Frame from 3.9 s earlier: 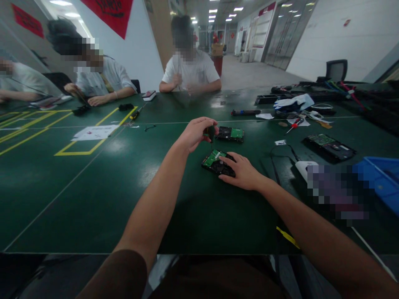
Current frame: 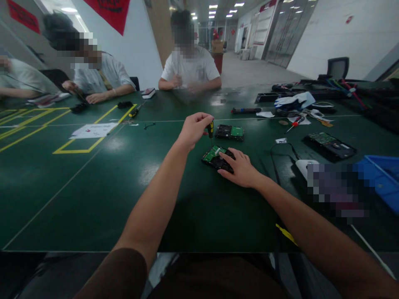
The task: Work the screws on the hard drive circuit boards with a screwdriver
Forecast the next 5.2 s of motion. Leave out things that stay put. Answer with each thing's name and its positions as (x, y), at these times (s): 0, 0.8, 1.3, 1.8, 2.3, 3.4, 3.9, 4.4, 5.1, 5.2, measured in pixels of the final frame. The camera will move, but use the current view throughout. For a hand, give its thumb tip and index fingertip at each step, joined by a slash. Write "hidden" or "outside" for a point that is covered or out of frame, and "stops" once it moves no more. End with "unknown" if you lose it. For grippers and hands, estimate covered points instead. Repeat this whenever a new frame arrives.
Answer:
left hand: (213, 118)/(213, 121) (216, 121)/(218, 119) (212, 120)/(216, 117) (213, 122)/(217, 118) (219, 124)/(218, 121) (213, 122)/(218, 115) (217, 124)/(217, 116) (215, 123)/(213, 115) (213, 121)/(215, 117) (216, 121)/(216, 120)

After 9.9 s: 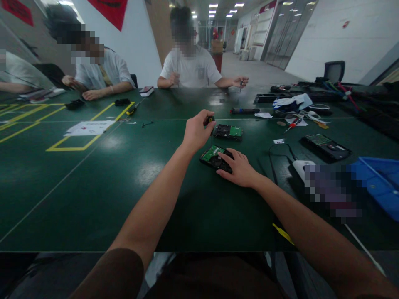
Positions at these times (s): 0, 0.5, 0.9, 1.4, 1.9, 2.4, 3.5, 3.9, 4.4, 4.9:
left hand: (213, 123)/(215, 115) (215, 122)/(214, 119) (215, 122)/(215, 118) (213, 123)/(215, 118) (214, 123)/(214, 118) (214, 122)/(215, 117) (217, 123)/(216, 120) (217, 123)/(219, 119) stops

